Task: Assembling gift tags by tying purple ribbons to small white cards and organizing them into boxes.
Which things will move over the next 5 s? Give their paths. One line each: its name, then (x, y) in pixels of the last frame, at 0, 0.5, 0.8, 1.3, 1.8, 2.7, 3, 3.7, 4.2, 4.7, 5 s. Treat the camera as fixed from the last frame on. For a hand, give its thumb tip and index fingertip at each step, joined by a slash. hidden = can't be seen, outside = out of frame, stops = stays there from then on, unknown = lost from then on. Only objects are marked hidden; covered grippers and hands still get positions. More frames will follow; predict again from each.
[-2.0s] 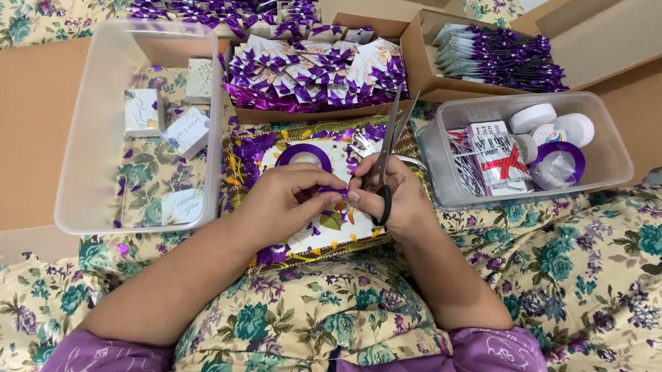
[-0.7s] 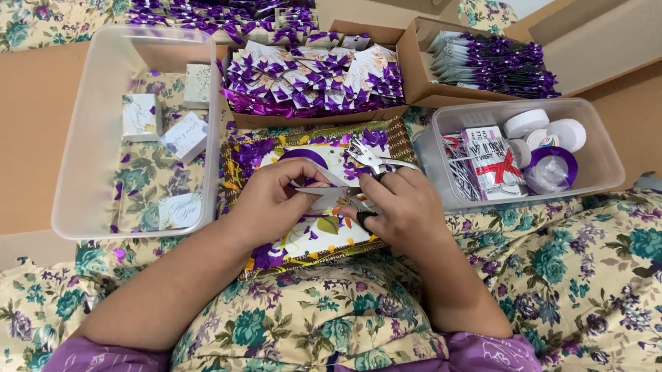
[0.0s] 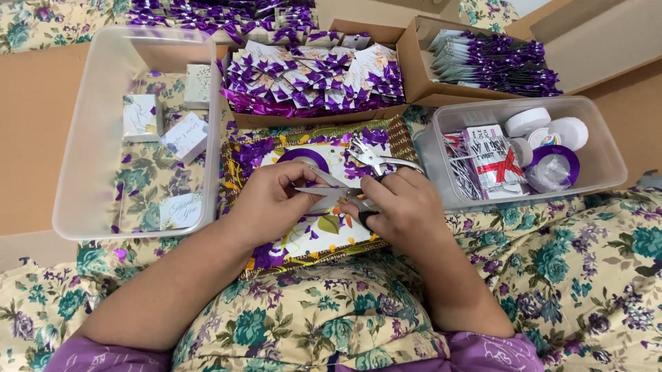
black-handled scissors: (345, 192) (365, 185) (361, 185) (348, 184) (339, 170) stops
short piece of purple ribbon: (312, 186) (317, 180) (329, 180) (334, 183) (333, 188) (342, 189) (338, 197) (337, 197) (337, 183) (334, 190) (332, 189)
left hand: (322, 194)/(323, 190) (322, 187)/(327, 176) (323, 187)/(329, 160) (326, 186)/(336, 178) (332, 197)/(335, 170) (330, 201)/(336, 192) (325, 206)/(329, 199) (324, 197)/(326, 189) (328, 195)/(328, 186) (327, 202)/(328, 186) (328, 201)/(327, 181)
right hand: (367, 200)/(358, 184) (347, 207)/(367, 184) (359, 215)/(376, 182) (370, 214)/(354, 205) (343, 196)/(336, 188) (355, 185)/(351, 182) (347, 198)/(344, 191) (346, 213)/(343, 205) (342, 187)/(346, 183) (340, 197)/(340, 187) (343, 195)/(338, 188)

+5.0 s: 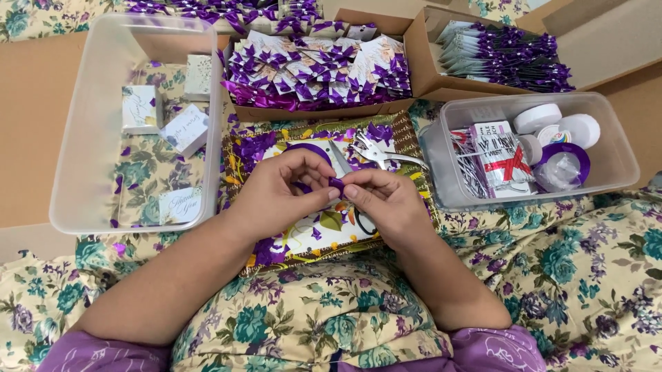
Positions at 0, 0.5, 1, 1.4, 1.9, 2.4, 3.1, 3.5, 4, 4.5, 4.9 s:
silver twist tie: hidden hidden hidden hidden hidden hidden (356, 177) (343, 192) (340, 201) (338, 208) (337, 209)
left hand: (332, 197)/(332, 176) (329, 192)/(327, 167) (328, 190)/(328, 169) (332, 190)/(332, 178) (332, 196)/(333, 186) (332, 193)/(333, 187) (330, 188)/(328, 175) (329, 189)/(330, 178) (329, 192)/(331, 179) (330, 200)/(329, 189) (325, 202)/(328, 190)
right hand: (347, 191)/(342, 184) (342, 195)/(345, 177) (343, 187)/(343, 182) (345, 186)/(346, 180) (469, 138)/(464, 131) (483, 165)/(478, 154) (352, 193)/(349, 169) (339, 207)/(334, 160) (342, 211)/(332, 164) (343, 191)/(335, 176) (348, 201)/(342, 188)

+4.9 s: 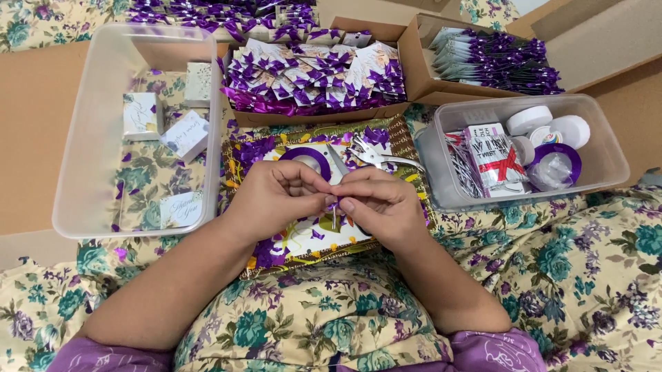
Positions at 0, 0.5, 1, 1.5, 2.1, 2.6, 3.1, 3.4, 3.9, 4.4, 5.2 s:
short piece of purple ribbon: (334, 194) (332, 196) (335, 193) (335, 192) (333, 188) (324, 187) (318, 179) (317, 177) (318, 174) (322, 175) (337, 184)
silver twist tie: (334, 212) (332, 209) (334, 208) (336, 206) (330, 204) (323, 203) (322, 198) (319, 199) (318, 199) (329, 194) (340, 202)
left hand: (322, 205)/(324, 193) (323, 201)/(325, 189) (324, 201)/(324, 188) (323, 204)/(324, 187) (322, 194)/(320, 180) (319, 190)/(314, 177) (317, 187)/(310, 172) (319, 185)/(309, 173) (316, 185)/(310, 170) (312, 177)/(318, 172) (325, 183)/(327, 187)
right hand: (344, 203)/(339, 191) (335, 206)/(332, 192) (335, 202)/(339, 184) (337, 200)/(338, 184) (337, 206)/(340, 168) (332, 205)/(328, 211) (326, 210)/(322, 217) (325, 216)/(318, 227) (326, 221)/(319, 232) (337, 209)/(336, 221) (338, 191)/(335, 178)

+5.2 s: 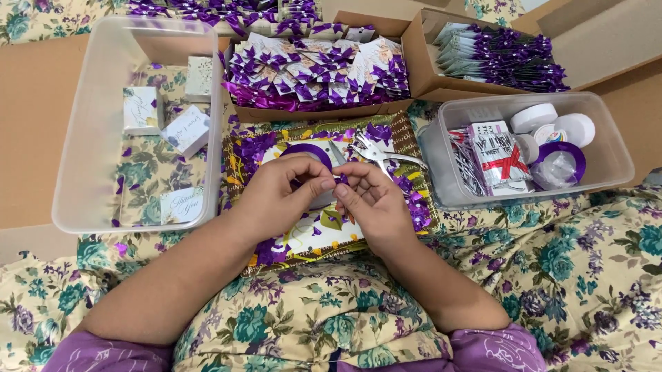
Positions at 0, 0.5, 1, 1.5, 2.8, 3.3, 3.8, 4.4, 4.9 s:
short piece of purple ribbon: (339, 180) (343, 182) (342, 185) (343, 184) (344, 182) (340, 180) (331, 176) (326, 174) (329, 180)
silver twist tie: (342, 198) (347, 205) (346, 205) (339, 210) (341, 195) (341, 187) (330, 183) (324, 189) (328, 190)
left hand: (327, 179)/(329, 183) (332, 185)/(333, 188) (330, 186)/(331, 188) (332, 189)/(331, 189) (330, 185)/(327, 189) (312, 171)/(320, 169) (322, 182)/(327, 177) stops
right hand: (340, 187)/(338, 173) (346, 185)/(345, 178) (342, 185)/(340, 185) (349, 178)/(345, 182) (345, 183)/(342, 182) (346, 188)/(343, 184) (335, 192)/(333, 188) (326, 204)/(325, 203) (330, 200)/(328, 199)

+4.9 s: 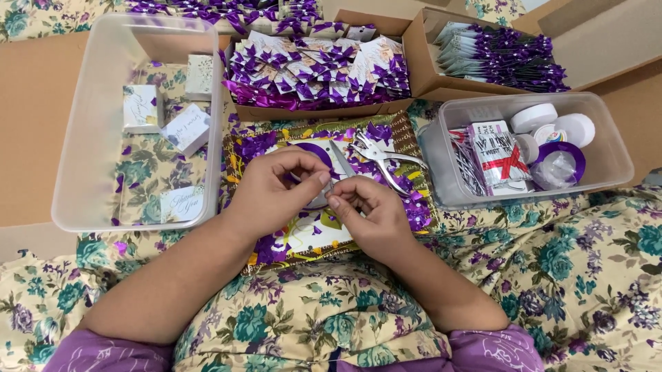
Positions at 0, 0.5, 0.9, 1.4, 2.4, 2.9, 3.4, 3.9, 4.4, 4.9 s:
short piece of purple ribbon: (331, 180) (340, 181) (343, 189) (345, 188) (339, 186) (342, 182) (346, 185) (348, 188) (346, 195) (346, 189)
silver twist tie: (330, 189) (337, 189) (340, 188) (344, 187) (334, 192) (337, 187) hidden hidden hidden hidden
left hand: (323, 179)/(325, 176) (328, 182)/(332, 181) (337, 196)/(344, 194) (332, 185)/(339, 180) (329, 194)/(332, 187) (328, 189)/(336, 181) (331, 194)/(335, 171) (333, 195)/(335, 170) (329, 194)/(344, 184) (333, 197)/(340, 186)
right hand: (332, 199)/(330, 198) (340, 203)/(332, 205) (345, 188)/(347, 167) (350, 187)/(342, 183) (338, 194)/(340, 200) (343, 195)/(342, 197) (343, 193)/(340, 194) (342, 196)/(340, 194) (343, 206)/(340, 209) (343, 203)/(340, 203)

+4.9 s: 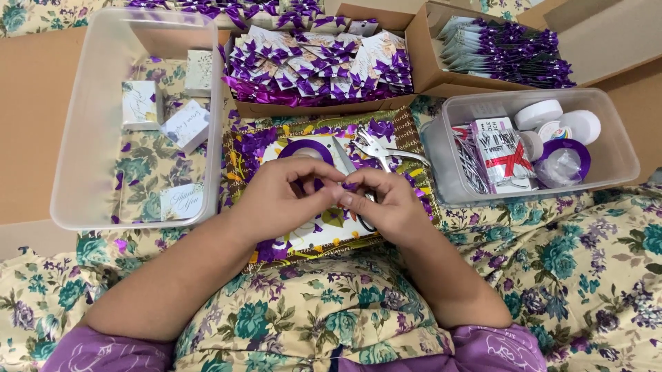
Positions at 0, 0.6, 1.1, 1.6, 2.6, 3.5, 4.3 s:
silver twist tie: hidden (349, 191) hidden hidden (346, 174) hidden (345, 178)
left hand: (333, 194)/(340, 184) (333, 187)/(336, 182) (338, 188)/(338, 179) (340, 194)/(342, 187) (325, 171)/(336, 168) (335, 187)/(337, 185) (330, 180)/(331, 179)
right hand: (343, 200)/(340, 201) (352, 197)/(338, 187) (343, 196)/(340, 184) (343, 201)/(346, 191) (352, 184)/(347, 193) (328, 203)/(333, 211) (357, 180)/(344, 183)

